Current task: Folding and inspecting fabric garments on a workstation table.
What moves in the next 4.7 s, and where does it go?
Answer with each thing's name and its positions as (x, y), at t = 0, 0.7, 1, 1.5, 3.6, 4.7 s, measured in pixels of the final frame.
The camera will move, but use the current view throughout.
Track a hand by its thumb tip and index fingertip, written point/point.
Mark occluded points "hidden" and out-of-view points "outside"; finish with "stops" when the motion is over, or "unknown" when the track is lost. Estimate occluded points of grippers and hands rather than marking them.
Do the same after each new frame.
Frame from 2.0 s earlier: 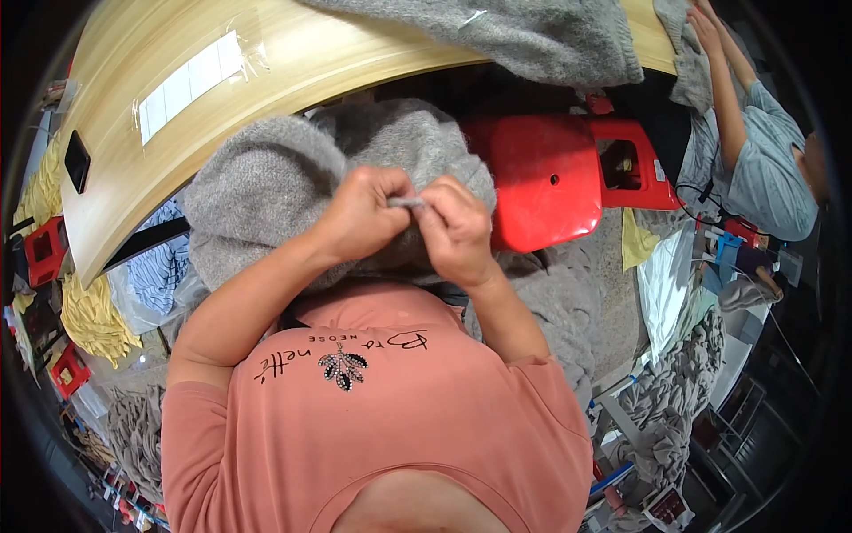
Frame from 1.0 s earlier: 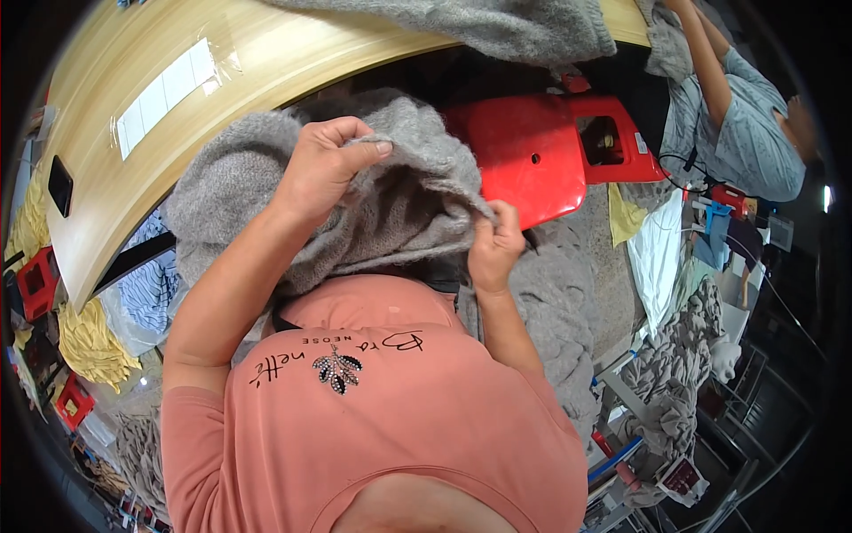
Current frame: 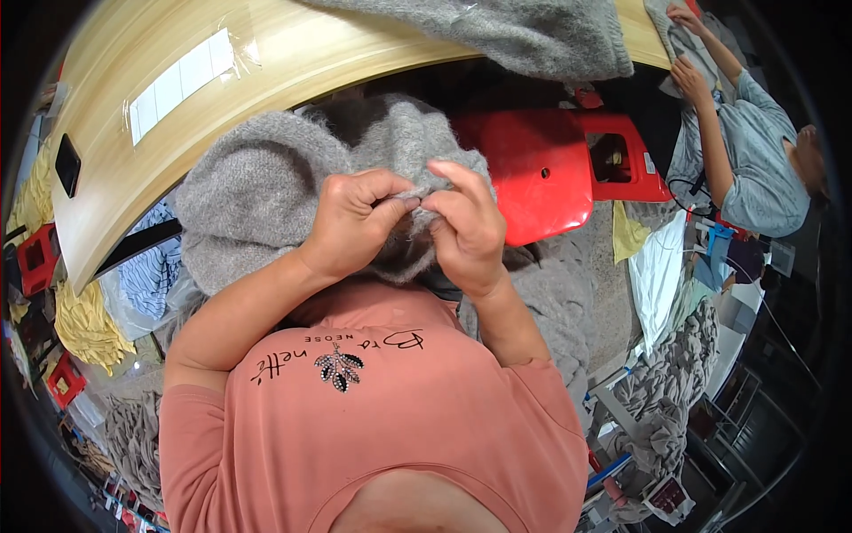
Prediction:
grey fuzzy knit sweater: (324, 180) (319, 178) (320, 178) (321, 181) (348, 177) (320, 178)
left hand: (410, 200)/(415, 199) (393, 196)/(403, 191) (397, 185)/(404, 180) (394, 174)/(400, 166) (385, 229)/(419, 224) (411, 195)/(406, 186)
right hand: (438, 212)/(432, 197) (430, 210)/(426, 196) (431, 205)/(422, 187) (426, 195)/(418, 182) (422, 251)/(424, 233) (424, 189)/(425, 189)

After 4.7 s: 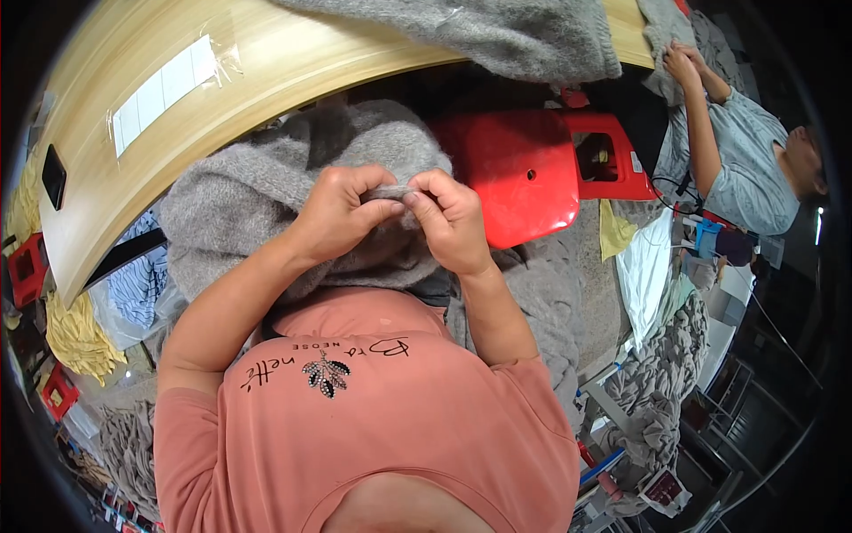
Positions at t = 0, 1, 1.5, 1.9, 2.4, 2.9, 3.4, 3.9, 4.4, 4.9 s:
grey fuzzy knit sweater: (304, 189) (313, 213) (301, 206) (308, 193) (299, 194) (298, 191) (297, 190) (296, 194) (296, 200) (298, 203)
left hand: (395, 205)/(391, 196) (400, 155)/(396, 162) (416, 182)/(414, 186) (415, 214)/(411, 222) (407, 205)/(405, 209) (394, 206)/(395, 206) (383, 204)/(384, 201) (382, 206)/(385, 203) (374, 214)/(381, 211) (379, 223)/(384, 223)
right hand: (409, 198)/(410, 198) (409, 252)/(418, 251) (444, 260)/(445, 242) (432, 244)/(427, 224) (434, 223)/(420, 206) (421, 214)/(405, 196) (410, 212)/(396, 200) (409, 217)/(401, 209) (413, 233)/(396, 217) (411, 224)/(402, 209)

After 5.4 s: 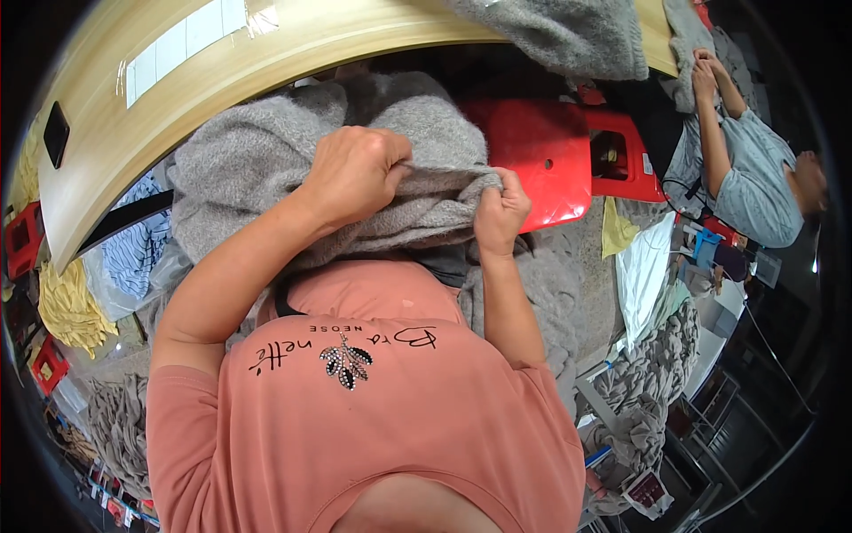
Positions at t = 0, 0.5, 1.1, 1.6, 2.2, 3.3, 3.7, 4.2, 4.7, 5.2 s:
grey fuzzy knit sweater: (313, 160) (312, 157) (326, 178) (332, 184) (327, 192) (316, 158) (313, 157) (317, 152) stops
left hand: (401, 166)/(396, 163) (402, 185)/(401, 179) (439, 131)/(428, 141) (415, 117)/(411, 119) (413, 123)/(411, 122) (402, 194)/(410, 190) (391, 190)/(399, 185) (374, 183)/(392, 180) (377, 198)/(386, 187) (369, 210)/(374, 200)
right hand: (487, 185)/(482, 170) (421, 191)/(419, 188) (452, 218)/(459, 218) (448, 204)/(435, 188) (481, 243)/(485, 233) (435, 200)/(425, 181) (430, 199)/(420, 191) (413, 205)/(414, 202) (411, 197)/(409, 188) (406, 217)/(400, 200)

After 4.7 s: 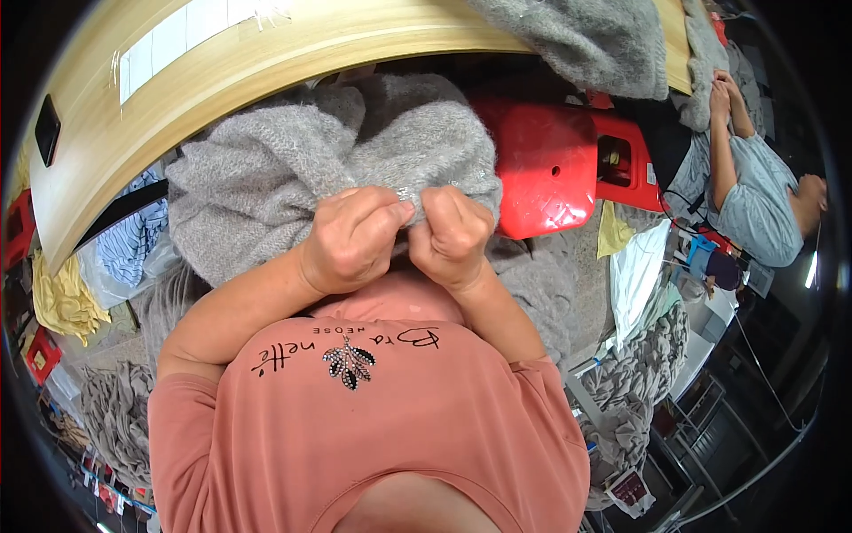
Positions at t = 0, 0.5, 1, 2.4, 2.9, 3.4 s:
left hand: (391, 217)/(403, 209) (385, 233)/(392, 227) (387, 238)/(398, 230) unknown
right hand: (425, 214)/(424, 207) (421, 239)/(417, 224) (433, 224)/(425, 206) (365, 272)/(365, 258) (372, 279)/(376, 263) (370, 263)/(379, 252)

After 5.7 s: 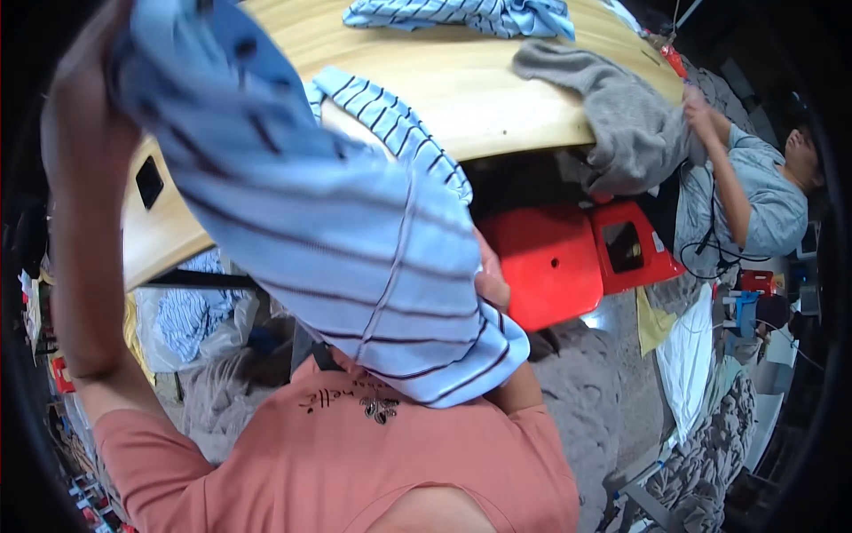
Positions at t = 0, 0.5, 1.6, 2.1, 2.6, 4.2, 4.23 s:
light blue striped cardigan: (346, 240) (390, 293) (378, 280) (390, 263) (410, 269) (358, 271) (358, 270)
left hand: (112, 20)/outside (290, 331)/(294, 337) (251, 276)/(262, 275) (388, 278)/(385, 271) (403, 313)/(416, 293) (344, 312)/(341, 288) (350, 314)/(347, 288)
right hand: (475, 262)/(447, 217) (491, 306)/(494, 300) (505, 282)/(499, 262) (423, 293)/(410, 271) (387, 341)/(385, 322) (368, 358)/(361, 349) (380, 345)/(371, 335)

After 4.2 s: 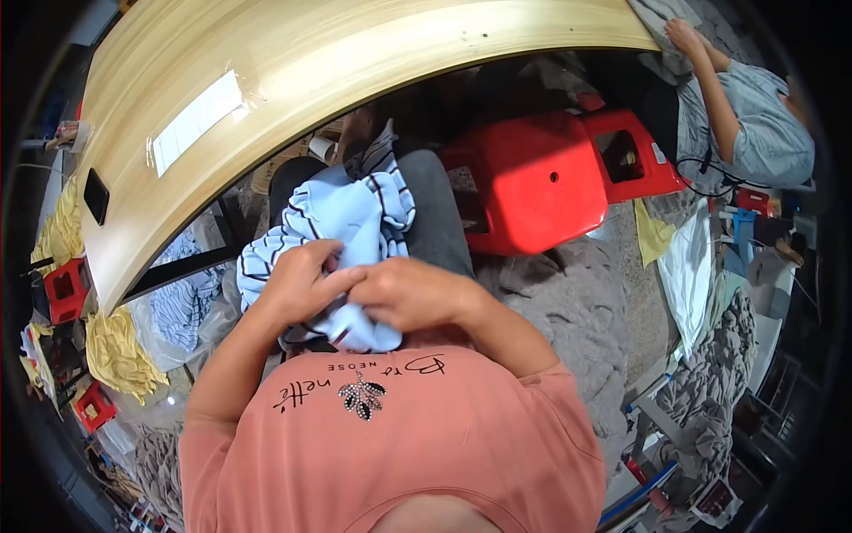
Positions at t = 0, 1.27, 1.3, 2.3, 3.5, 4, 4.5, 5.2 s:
light blue striped cardigan: (335, 240) (254, 240) (256, 238) (297, 242) (292, 274) (257, 283) (234, 268) (288, 261)
left hand: (339, 283)/(330, 252) (76, 315)/(89, 294) (72, 313)/(86, 290) (109, 236)/(112, 230) (106, 371)/(104, 362) (72, 420)/(71, 400) (67, 329)/(99, 290) (51, 344)/(67, 314)
right hand: (379, 311)/(367, 302) (354, 296)/(329, 287) (355, 289)/(332, 274) (472, 374)/(448, 365) (403, 220)/(395, 212) (411, 193)/(411, 191) (342, 181)/(347, 214) (410, 246)/(405, 201)

